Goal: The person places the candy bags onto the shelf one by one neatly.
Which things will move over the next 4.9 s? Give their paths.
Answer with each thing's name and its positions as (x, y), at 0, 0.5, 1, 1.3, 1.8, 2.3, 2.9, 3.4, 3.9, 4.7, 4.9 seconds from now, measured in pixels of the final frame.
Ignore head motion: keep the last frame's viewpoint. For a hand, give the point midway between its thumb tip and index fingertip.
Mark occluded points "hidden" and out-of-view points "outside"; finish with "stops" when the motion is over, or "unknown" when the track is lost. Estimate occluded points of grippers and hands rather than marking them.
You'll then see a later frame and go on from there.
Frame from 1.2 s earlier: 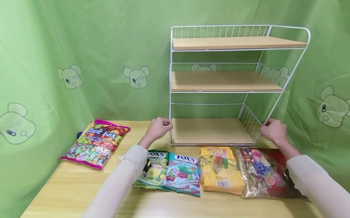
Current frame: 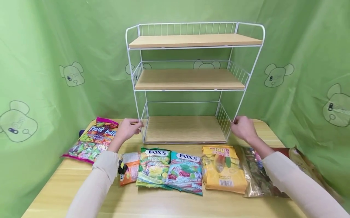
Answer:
left hand: (152, 123) (150, 123) (145, 119) (147, 114) (151, 118) (152, 119) (151, 119) (151, 118) (147, 114) stops

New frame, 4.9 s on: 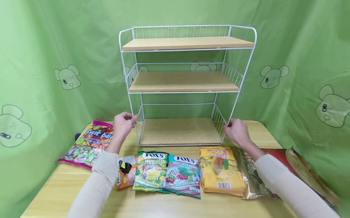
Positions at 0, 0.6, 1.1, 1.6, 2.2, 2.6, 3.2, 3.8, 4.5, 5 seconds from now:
right hand: (234, 127) (234, 127) (234, 128) (234, 128) (234, 128) (233, 128) (235, 130) (235, 144) (231, 159) (231, 158)

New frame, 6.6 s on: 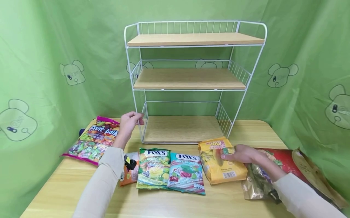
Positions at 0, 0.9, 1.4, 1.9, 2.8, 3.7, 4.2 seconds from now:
yellow mango candy bag: (221, 160) (221, 159) (221, 158) (220, 156) (220, 153) (219, 127) (219, 113)
right hand: (236, 153) (234, 152) (235, 147) (234, 147) (234, 143) (232, 112) (230, 95)

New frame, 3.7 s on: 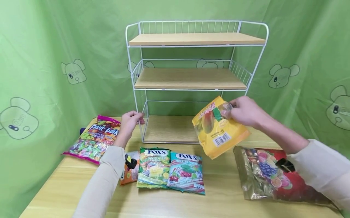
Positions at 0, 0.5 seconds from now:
yellow mango candy bag: (219, 127) (219, 113)
right hand: (233, 113) (231, 95)

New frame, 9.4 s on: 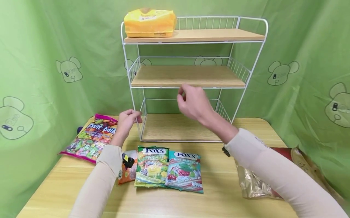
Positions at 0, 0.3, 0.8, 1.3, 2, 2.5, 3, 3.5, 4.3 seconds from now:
teal Fox's mint blossom candy bag: (184, 171) (184, 171) (184, 171) (185, 171) (189, 168) (194, 160) stops
right hand: (187, 96) (192, 119) (196, 144) (193, 156) (196, 154) (199, 146) (203, 140) (208, 153) (206, 146)

